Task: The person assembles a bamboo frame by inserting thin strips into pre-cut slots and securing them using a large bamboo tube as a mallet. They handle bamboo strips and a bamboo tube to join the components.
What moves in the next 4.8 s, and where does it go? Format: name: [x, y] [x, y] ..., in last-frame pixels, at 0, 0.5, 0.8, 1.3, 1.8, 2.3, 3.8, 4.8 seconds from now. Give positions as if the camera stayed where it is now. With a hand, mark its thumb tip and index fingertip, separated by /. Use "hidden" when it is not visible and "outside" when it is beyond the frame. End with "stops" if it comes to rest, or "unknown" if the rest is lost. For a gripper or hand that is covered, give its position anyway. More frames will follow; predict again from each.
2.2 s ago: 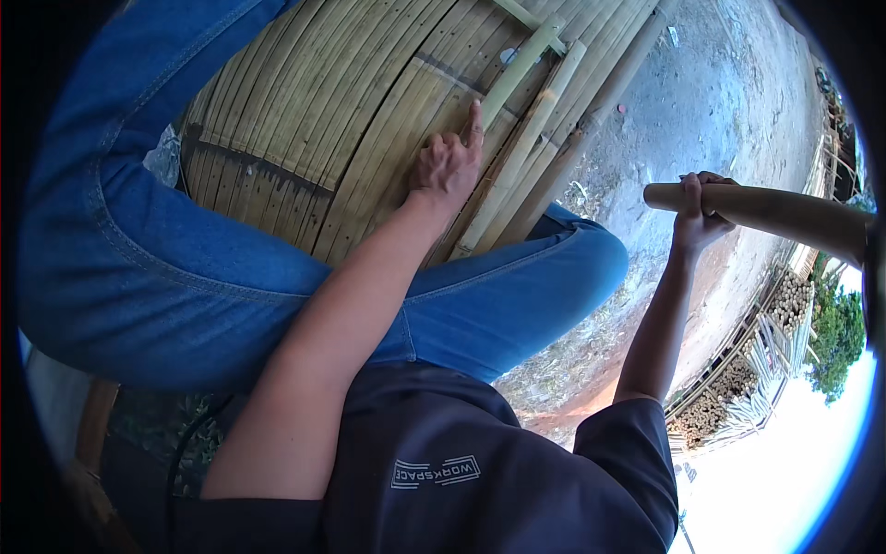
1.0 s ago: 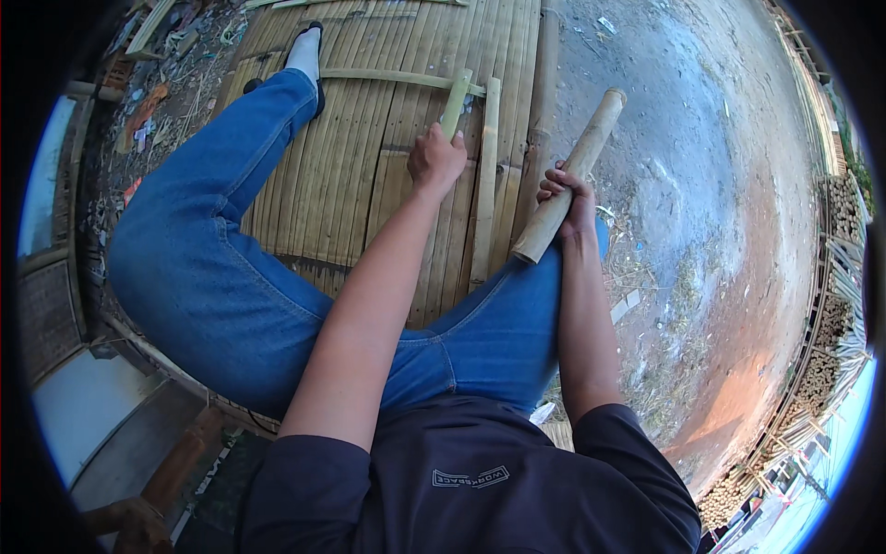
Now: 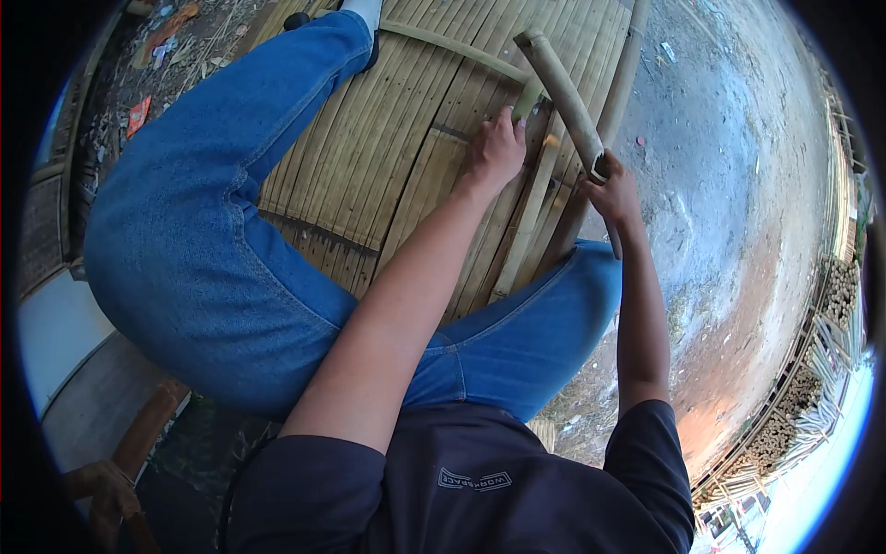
large bamboo tube: [581, 132] [597, 143] [596, 144] [591, 145] [593, 145] [595, 149] [588, 147] [582, 145]
thin greenish bamboo strip: [523, 105] [528, 87] [529, 85] [522, 83] [512, 82] [509, 80] [509, 80] [520, 80]
left hand: [521, 122]/[509, 115] [528, 116]/[507, 91] [515, 112]/[505, 92] [519, 108]/[501, 88] [514, 98]/[499, 98] [514, 91]/[498, 76] [513, 94]/[496, 81] [501, 111]/[499, 78]

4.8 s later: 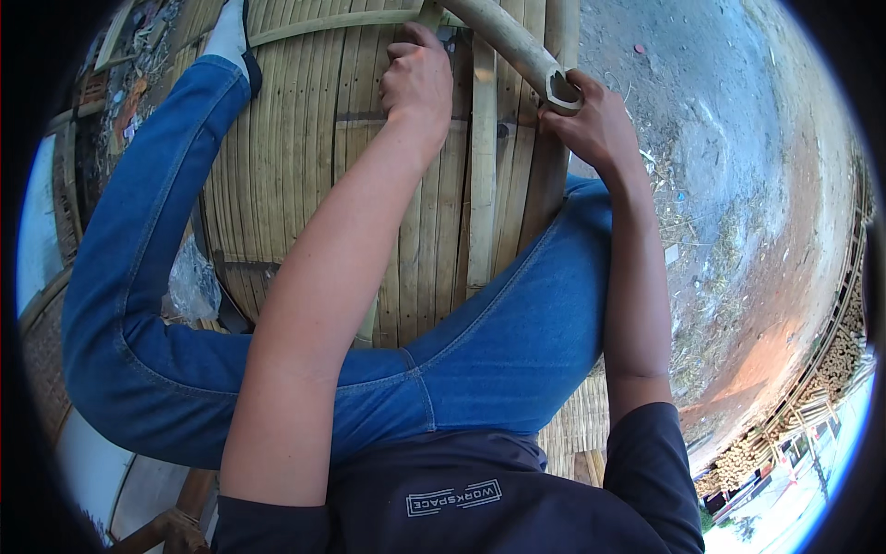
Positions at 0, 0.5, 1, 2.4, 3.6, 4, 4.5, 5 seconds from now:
large bamboo tube: [537, 66] [565, 32] [590, 42] [549, 38] [532, 46] [528, 80] [523, 83] [506, 93]
left hand: [421, 63]/[403, 29] [420, 63]/[399, 34] [422, 68]/[398, 43] [425, 66]/[401, 38] [429, 66]/[404, 45] [440, 65]/[412, 46] [445, 61]/[418, 39] [443, 64]/[409, 43]
right hand: [547, 111]/[563, 83] [561, 67]/[578, 40] [590, 79]/[603, 49] [562, 84]/[574, 53] [534, 94]/[553, 62] [510, 123]/[530, 104] [497, 134]/[509, 113] [471, 144]/[484, 123]

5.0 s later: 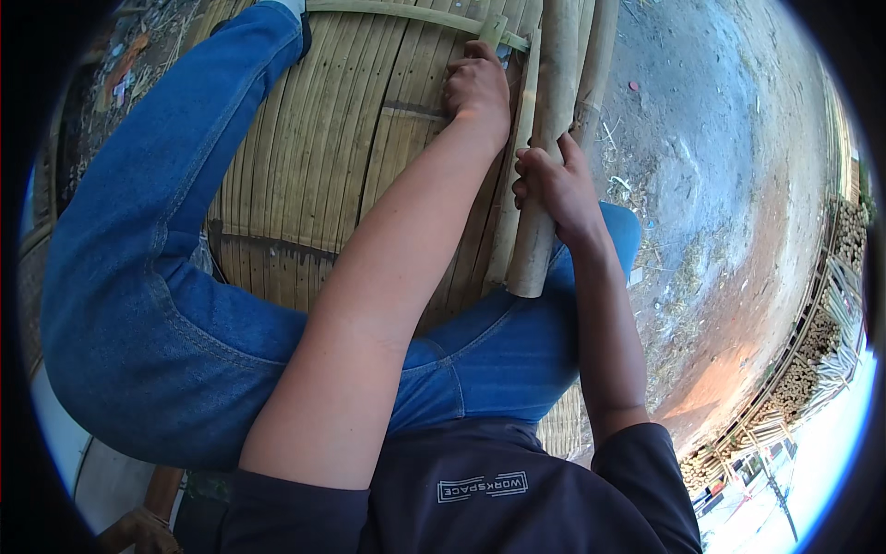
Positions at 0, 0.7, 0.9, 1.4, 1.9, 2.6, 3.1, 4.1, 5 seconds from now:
large bamboo tube: [552, 118] [538, 129] [539, 122] [586, 123] [603, 130] [607, 144] [598, 69] [561, 76] [626, 79]
thin greenish bamboo strip: [490, 36] [491, 35] [493, 36] [493, 35] [487, 40] [462, 73] [473, 62] hidden [485, 64]
left hand: [482, 77]/[457, 50] [484, 72]/[460, 49] [485, 72]/[462, 49] [482, 73]/[462, 48] [486, 77]/[458, 53] [464, 122]/[436, 90] [486, 97]/[446, 52] unknown
right hand: [517, 155]/[524, 139] [516, 169]/[518, 151] [512, 161]/[516, 144] [552, 145]/[557, 134] [584, 138]/[575, 130] [590, 137]/[586, 137] [573, 109]/[599, 93] [588, 117]/[616, 106] [624, 114]/[647, 122]

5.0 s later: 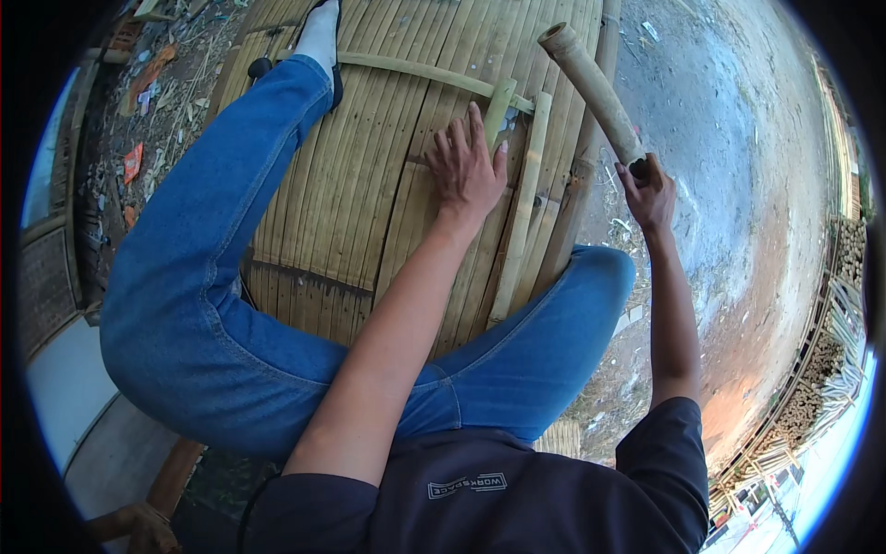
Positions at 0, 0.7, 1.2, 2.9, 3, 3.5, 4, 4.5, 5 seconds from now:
large bamboo tube: [619, 132] [576, 133] [561, 139] [680, 100] [652, 115] [678, 132] [738, 152] [521, 158] [583, 159]
thin greenish bamboo strip: [493, 122] [495, 107] [497, 105] [496, 115] [500, 116] [494, 117] [491, 118] [478, 161] [477, 162]
left hand: [502, 145]/[468, 105] [492, 143]/[485, 106] [495, 143]/[488, 107] [499, 135]/[481, 137] [501, 136]/[482, 138] [499, 147]/[481, 148] [494, 140]/[475, 138] [474, 188]/[450, 163] [462, 179]/[450, 171]
right hand: [616, 165]/[638, 171] [575, 169]/[592, 164] [566, 175]/[585, 160] [629, 156]/[640, 148] [610, 164]/[628, 157] [618, 180]/[632, 165] [698, 171]/[707, 155] [500, 199]/[538, 186] [548, 187]/[569, 185]

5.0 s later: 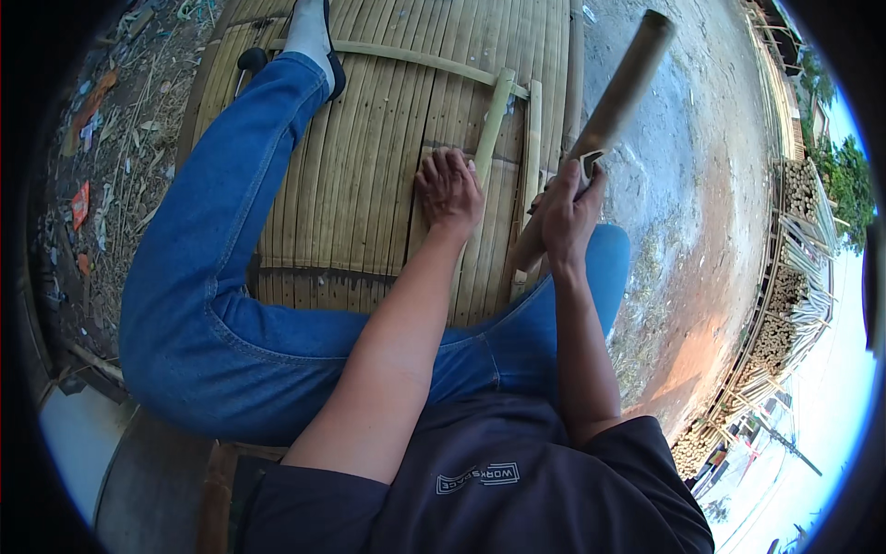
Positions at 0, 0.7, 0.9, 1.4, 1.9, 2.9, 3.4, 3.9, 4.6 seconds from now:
large bamboo tube: [594, 138] [573, 149] [534, 164] [648, 188] [602, 127] [558, 115] [549, 108] [550, 112] [576, 98]
thin greenish bamboo strip: [486, 145] [488, 156] [495, 157] [489, 163] [494, 143] [486, 135] [489, 127] [489, 125] [491, 119]
left hand: [474, 162]/[460, 156] [458, 166]/[455, 153] [462, 171]/[459, 158] [456, 178]/[452, 162] [469, 151]/[456, 142] [493, 141]/[451, 112] stops
right hand: [571, 162]/[579, 160] [546, 187]/[573, 175] [520, 196]/[540, 192] [580, 198]/[597, 195] [598, 158]/[615, 153] [589, 127]/[605, 109] [578, 127]/[592, 111] [579, 136]/[593, 117] [588, 135]/[599, 118]

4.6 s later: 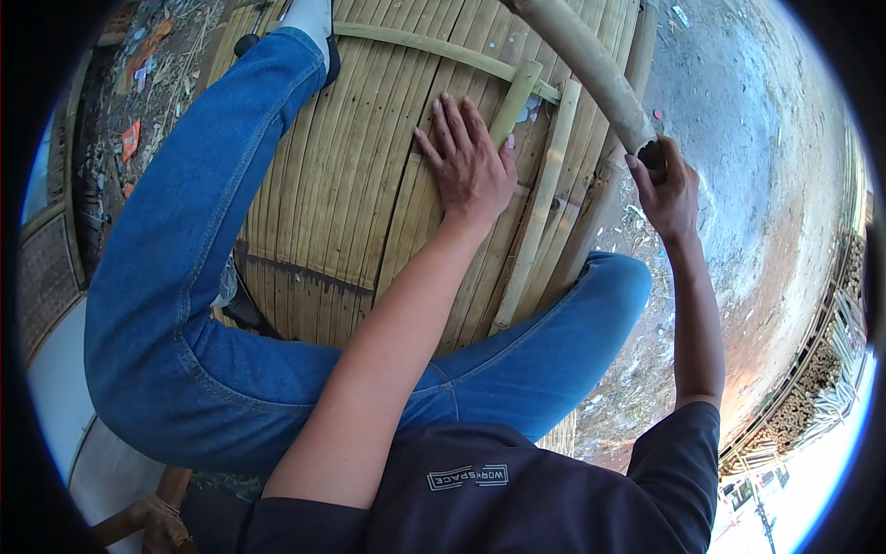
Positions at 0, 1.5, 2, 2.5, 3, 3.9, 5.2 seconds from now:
large bamboo tube: [620, 108] [595, 103] [614, 95] [599, 111] [602, 108] [551, 176] [617, 182]
thin greenish bamboo strip: [505, 120] [510, 120] [516, 123] [511, 119] [507, 117] [505, 146] [508, 142]
left hand: [508, 139]/[461, 101] [509, 141]/[459, 104] [513, 145]/[463, 107] [511, 135]/[463, 99] [506, 137]/[457, 99] [505, 179]/[476, 129] [499, 172]/[472, 128]
right hand: [627, 159]/[647, 139] [622, 156]/[647, 133] [629, 156]/[653, 136] [621, 173]/[652, 153] [610, 186]/[627, 174] [516, 213]/[559, 203] [590, 202]/[606, 190]

